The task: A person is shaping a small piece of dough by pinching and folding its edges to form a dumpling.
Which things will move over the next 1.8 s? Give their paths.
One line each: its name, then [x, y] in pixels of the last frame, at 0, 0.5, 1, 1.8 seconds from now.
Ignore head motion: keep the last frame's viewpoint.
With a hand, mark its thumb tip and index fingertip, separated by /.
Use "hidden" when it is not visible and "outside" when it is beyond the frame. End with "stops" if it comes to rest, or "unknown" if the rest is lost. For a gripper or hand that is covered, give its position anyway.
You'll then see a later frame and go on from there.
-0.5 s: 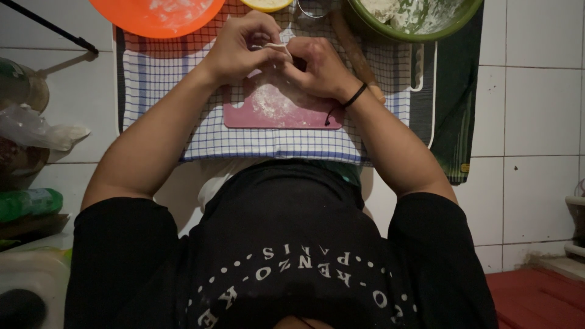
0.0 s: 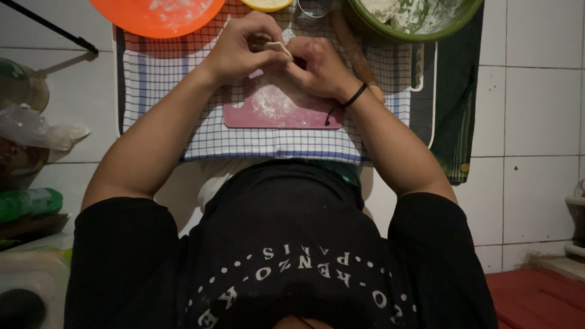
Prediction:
left hand: [283, 59]/[280, 46] [281, 53]/[280, 40] [279, 52]/[273, 44] [280, 45]/[274, 38]

